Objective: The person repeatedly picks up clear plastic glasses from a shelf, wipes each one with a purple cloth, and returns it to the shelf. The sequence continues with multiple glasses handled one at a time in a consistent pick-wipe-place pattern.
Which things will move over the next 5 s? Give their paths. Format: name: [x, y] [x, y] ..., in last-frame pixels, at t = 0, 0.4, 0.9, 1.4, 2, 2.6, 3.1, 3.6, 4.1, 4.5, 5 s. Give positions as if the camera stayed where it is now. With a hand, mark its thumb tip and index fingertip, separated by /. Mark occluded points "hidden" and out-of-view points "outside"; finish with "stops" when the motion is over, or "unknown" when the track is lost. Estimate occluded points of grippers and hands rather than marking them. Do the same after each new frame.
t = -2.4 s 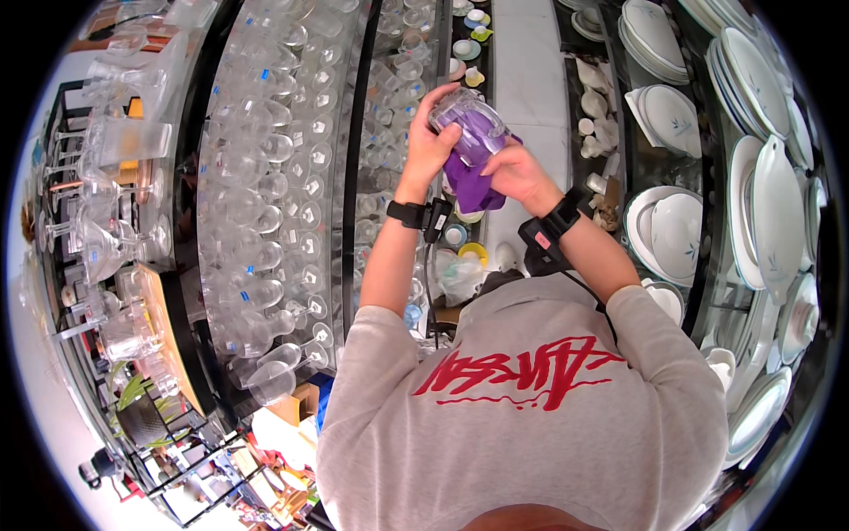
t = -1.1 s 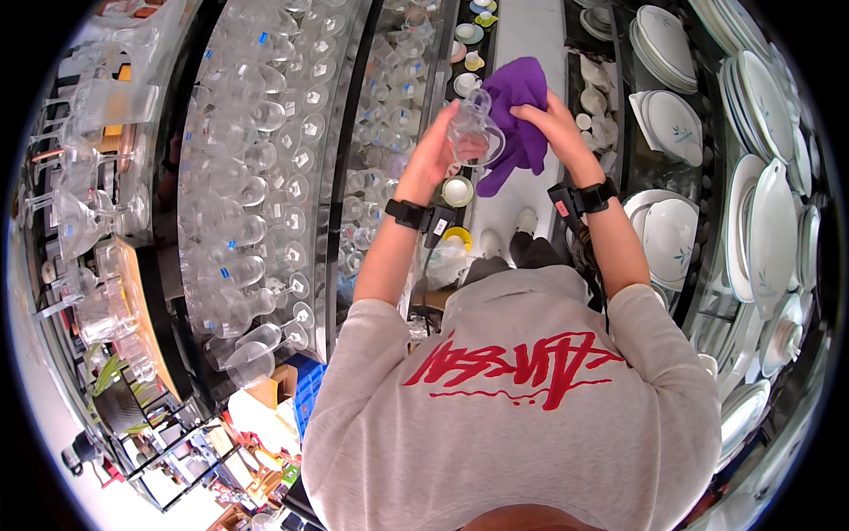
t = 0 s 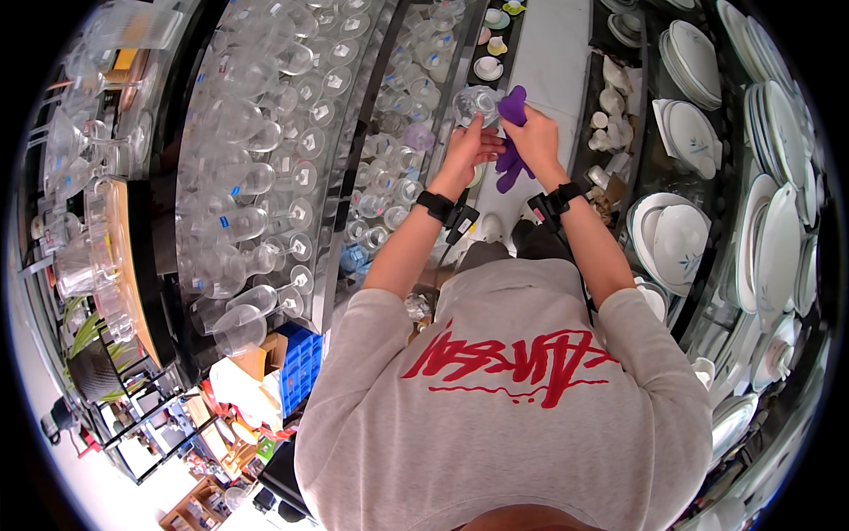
purple cloth: [512, 130] [486, 141] [521, 132] [541, 133] [541, 137] [539, 133] [527, 140] [530, 141] [515, 142] [528, 144] [542, 91]
clear footed glass: [475, 108] [436, 128] [383, 134] [372, 131] [368, 129] hidden hidden hidden hidden hidden hidden
left hand: [480, 114]/[495, 134] [433, 136]/[448, 141] [365, 140]/[376, 138] [355, 133]/[366, 133] [362, 136]/[368, 140] [360, 137]/[369, 138] [369, 143]/[368, 139] [364, 141]/[364, 137] [398, 112]/[392, 122] [407, 123]/[403, 127] [417, 111]/[416, 111]
right hand: [505, 118]/[514, 113] [486, 136]/[491, 125] [521, 128]/[527, 126] [541, 131]/[549, 132] [545, 134]/[553, 137] [542, 133]/[551, 136] [531, 137]/[539, 138] [529, 140]/[538, 141] [517, 139]/[524, 138] [532, 140]/[539, 140] [553, 80]/[546, 89]

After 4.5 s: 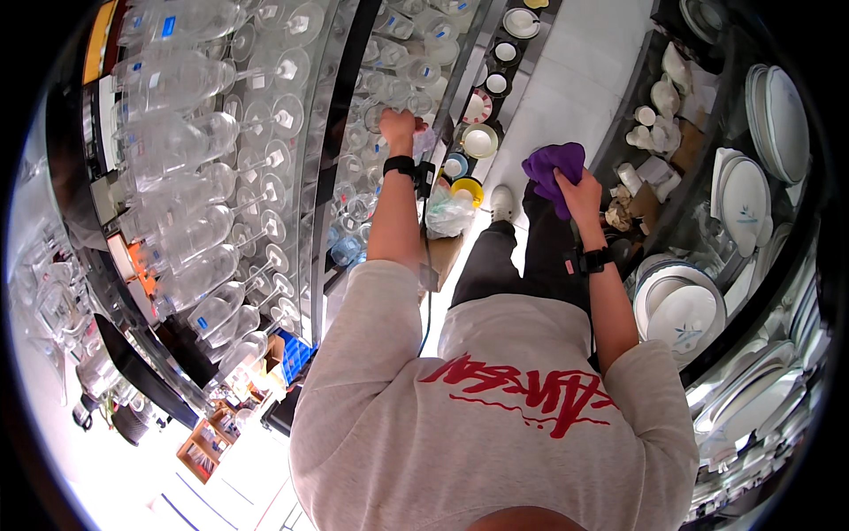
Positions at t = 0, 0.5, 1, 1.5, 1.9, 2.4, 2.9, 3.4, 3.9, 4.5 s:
purple cloth: [552, 170] [586, 122] [510, 89] [554, 186] [565, 216] [540, 227] [568, 214] [594, 198] [587, 232] [595, 264]
clear tumbler with blue sticker: [393, 122] [398, 124] [464, 125] [519, 187] [545, 219] [544, 207] [582, 168] [571, 174] [590, 196] [575, 239]
left hand: [405, 111]/[400, 112] [413, 112]/[413, 107] [485, 107]/[496, 99] [511, 166]/[522, 163] [529, 181]/[547, 183] [526, 177]/[549, 171] [564, 159]/[548, 135] [579, 202]/[578, 155] [566, 188]/[592, 165] [537, 214]/[577, 180]
right hand: [557, 169]/[566, 164] [606, 114]/[592, 116] [529, 150]/[521, 90] [574, 180]/[573, 159] [600, 190]/[558, 163] [597, 195]/[555, 171] [633, 180]/[593, 153] [618, 202]/[600, 168] [637, 221]/[609, 171] [624, 270]/[598, 213]

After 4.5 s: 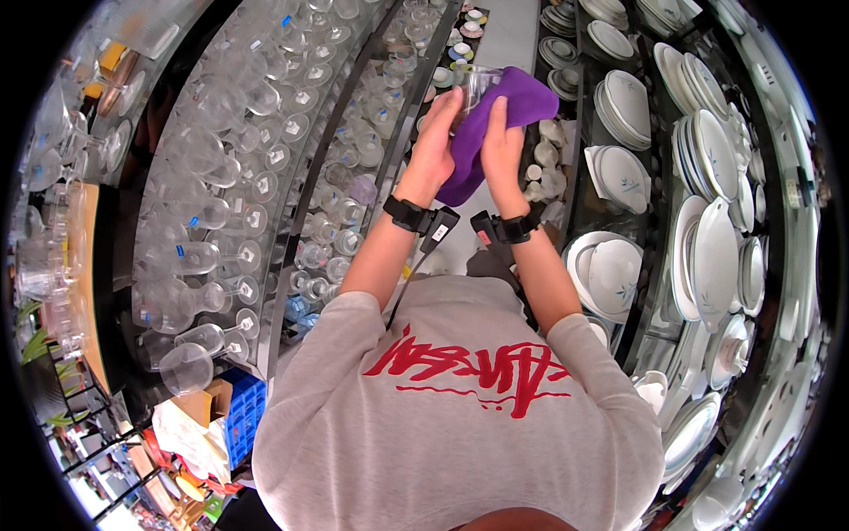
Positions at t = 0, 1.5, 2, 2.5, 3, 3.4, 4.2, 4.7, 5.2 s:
purple cloth: [494, 122] [487, 121] [473, 127] [514, 97] [485, 126] [482, 132] [483, 143] [465, 144] [464, 127]
clear tumbler with blue sticker: [475, 96] [465, 92] [452, 89] [443, 95] [437, 95] [420, 90] [426, 99] [417, 99] [416, 96]
left hand: [458, 94]/[471, 91] [452, 92]/[463, 93] [452, 100]/[452, 91] [423, 99]/[421, 88] [420, 91]/[419, 72] [407, 87]/[403, 70] [422, 98]/[405, 68] [413, 99]/[398, 69] [413, 100]/[396, 68]
right hand: [501, 101]/[485, 104] [513, 97]/[482, 91] [497, 90]/[472, 94] [550, 67]/[538, 50] [479, 85]/[488, 81] [481, 88]/[493, 72] [475, 117]/[471, 96] [474, 114]/[472, 84] [459, 105]/[472, 89]

